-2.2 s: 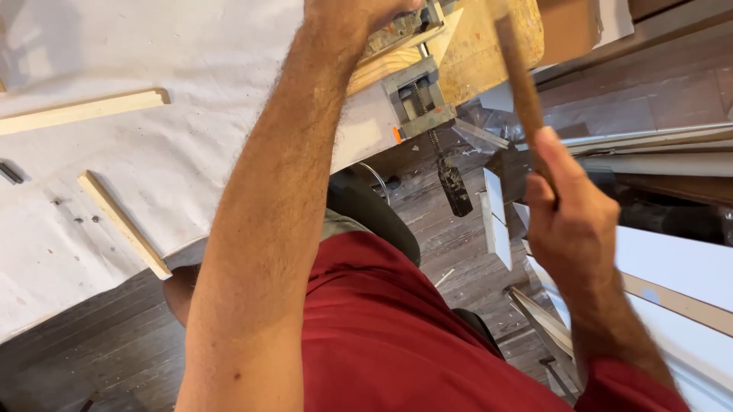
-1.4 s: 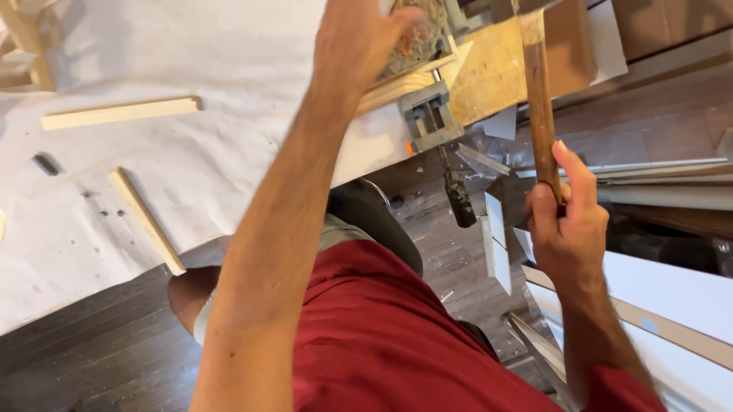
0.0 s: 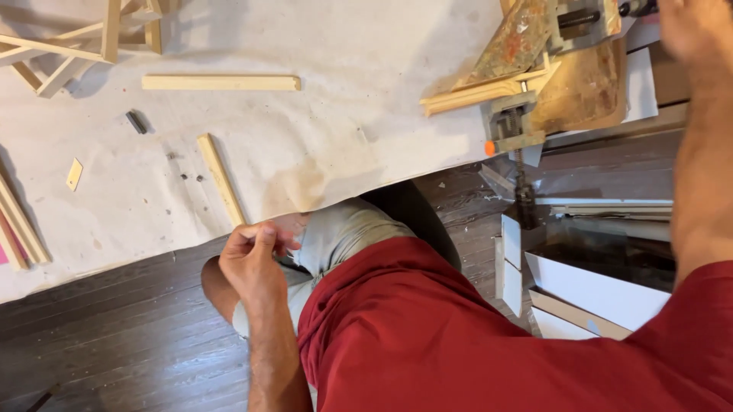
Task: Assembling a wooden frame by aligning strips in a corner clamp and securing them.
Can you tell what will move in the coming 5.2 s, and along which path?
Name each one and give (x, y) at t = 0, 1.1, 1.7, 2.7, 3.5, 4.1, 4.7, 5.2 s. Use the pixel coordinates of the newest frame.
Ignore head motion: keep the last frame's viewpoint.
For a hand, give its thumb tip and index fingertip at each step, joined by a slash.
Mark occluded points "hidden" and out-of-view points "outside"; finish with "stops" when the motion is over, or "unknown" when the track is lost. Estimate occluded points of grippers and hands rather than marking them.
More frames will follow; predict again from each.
gray metal corner clamp: (527, 92) (411, 137) (401, 135) (387, 140) stops
left hand: (277, 219)/(277, 226) (356, 257)/(354, 246) (317, 245)/(304, 227) (339, 211)/(307, 192) (337, 227)/(309, 202) stops
right hand: outside (518, 172)/(537, 156) (534, 153)/(517, 184) (398, 137)/(410, 111) (420, 169)/(407, 138) (413, 180)/(407, 146) (407, 182)/(400, 148) (407, 185)/(405, 149)

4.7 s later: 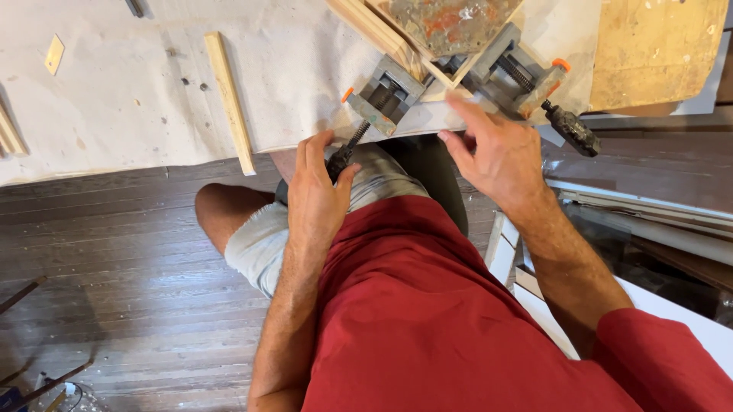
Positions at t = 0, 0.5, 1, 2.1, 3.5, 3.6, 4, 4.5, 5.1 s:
gray metal corner clamp: (444, 73) (443, 73) (429, 75) (473, 73) (473, 73) (473, 73) (453, 70) (460, 59) (450, 56)
L-shaped joined wooden strips: (452, 84) (452, 84) (452, 84) (459, 76) (464, 69) (457, 73) stops
left hand: (357, 168)/(329, 133) (357, 168)/(329, 134) (353, 166)/(329, 134) (430, 75)/(430, 88) (438, 72)/(432, 84) (440, 88)/(443, 71) (351, 199)/(320, 165) (310, 165)/(343, 190) (428, 109)/(365, 54)
right hand: (447, 132)/(451, 88) (447, 135)/(456, 91) (449, 59)/(467, 8) (450, 128)/(461, 89) (441, 127)/(487, 76) (478, 125)/(501, 80) (612, 125)/(574, 140) (584, 126)/(601, 125) (470, 87)/(529, 1)

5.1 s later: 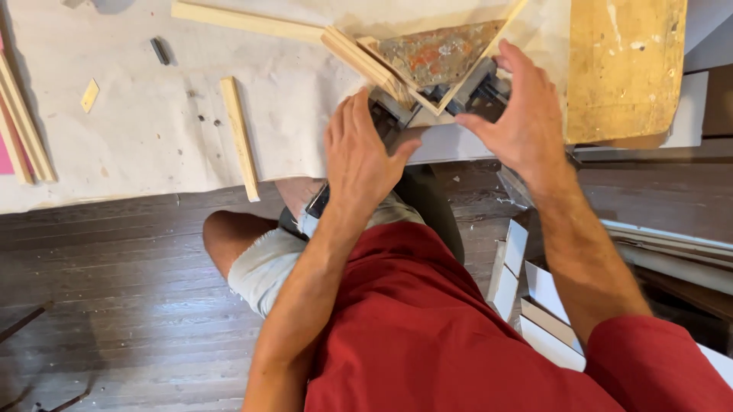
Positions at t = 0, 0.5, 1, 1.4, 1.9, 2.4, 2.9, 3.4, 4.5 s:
gray metal corner clamp: (433, 98) (430, 98) (443, 75) (441, 81) stops
thick angled pine block: (364, 65) (364, 65) (364, 65) (347, 50) outside (453, 97) (388, 161) (379, 157) (376, 89)
L-shaped joined wooden strips: (439, 110) (439, 110) (439, 110) (448, 94) outside (492, 48) (515, 116) (507, 124) (534, 119)
left hand: (417, 143)/(361, 95) (408, 132)/(385, 81) (410, 133)/(387, 79) (420, 116)/(394, 58) (412, 1)/outside (472, 110)/(460, 76) (371, 94)/(407, 71) (357, 88)/(386, 64) (419, 123)/(429, 103)
right hand: (455, 124)/(503, 52) (444, 98)/(485, 4) (515, 10)/outside (502, 40)/(477, 37) outside (492, 89)/(462, 48) (556, 87)/(504, 59) (549, 90)/(497, 71) (568, 98)/(528, 80)

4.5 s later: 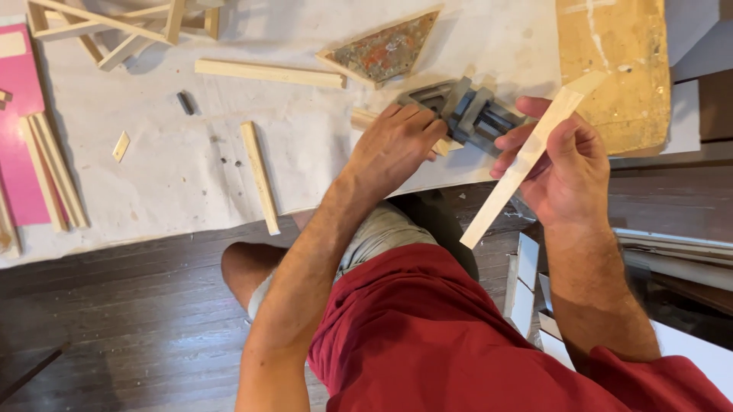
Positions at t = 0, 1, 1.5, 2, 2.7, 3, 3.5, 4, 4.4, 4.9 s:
gray metal corner clamp: (456, 109) (456, 109) (456, 109) (456, 109) (456, 109) (456, 109) (456, 109) (456, 109) (444, 120) (452, 115)
thick angled pine block: (384, 126) (403, 134) stops
L-shaped joined wooden strips: (533, 149) (522, 142) (483, 181) (426, 187) (196, 195) (184, 176) stops
long wooden strip: (269, 73) (269, 73) (269, 73) (269, 73) (269, 73) (269, 73) (244, 79) (290, 216) (349, 138) (393, 129)
left hand: (425, 153)/(433, 135) (471, 225)/(466, 204) (434, 258)/(439, 243) (382, 271)/(401, 252) (221, 326)/(230, 325) (247, 301)/(258, 298) (264, 255)/(274, 260) (281, 212)/(289, 202) (319, 143)/(333, 135) (372, 133)/(389, 123)
right hand: (561, 128)/(523, 113) (488, 171)/(481, 143) (544, 196)/(494, 212) (494, 221)/(485, 181) (207, 229)/(191, 233) (192, 210)/(195, 204) (287, 91)/(259, 62) (327, 212)/(306, 192) (503, 159)/(541, 129) (521, 135)/(551, 115)

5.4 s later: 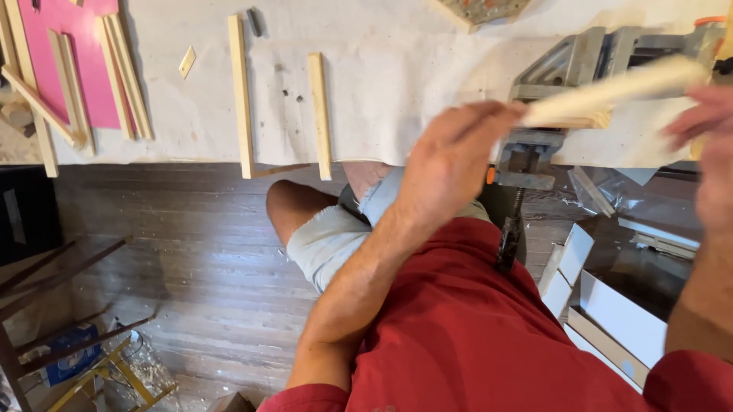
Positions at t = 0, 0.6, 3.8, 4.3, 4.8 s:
paint-splattered trapezoid block: (483, 9) (483, 9) (618, 36) (615, 46) (601, 42)
long wooden strip: (601, 94) (641, 169) hidden hidden (582, 77)
left hand: (494, 128)/(514, 108) (308, 145)/(335, 129) (602, 99)/outside (604, 103)/outside (586, 93)/outside

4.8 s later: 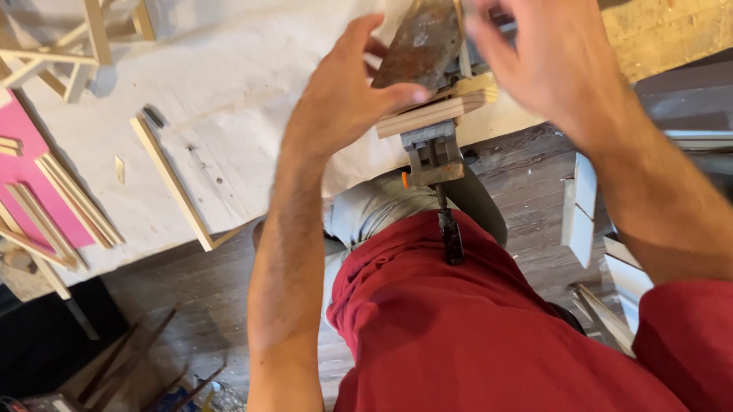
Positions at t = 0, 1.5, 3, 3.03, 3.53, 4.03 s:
gray metal corner clamp: (444, 97) (444, 97) (466, 125) (466, 125) (463, 135) (462, 134)
paint-splattered trapezoid block: (420, 48) (418, 69) (427, 72) (426, 75) (434, 95) (435, 93)
thick angled pine block: (433, 114) (422, 144) (452, 134) (452, 134) (473, 110) (471, 108)
left hand: (428, 100)/(379, 15) (437, 113)/(396, 66) (449, 110)/(403, 49) (450, 109)/(401, 49) (481, 124)/(446, 73) (471, 130)/(443, 69)
right hand: (473, 34)/(474, 32) (449, 162)/(458, 129) (520, 201)/(485, 231) (524, 198)/(480, 230) (509, 215)/(493, 218) (508, 203)/(498, 207)

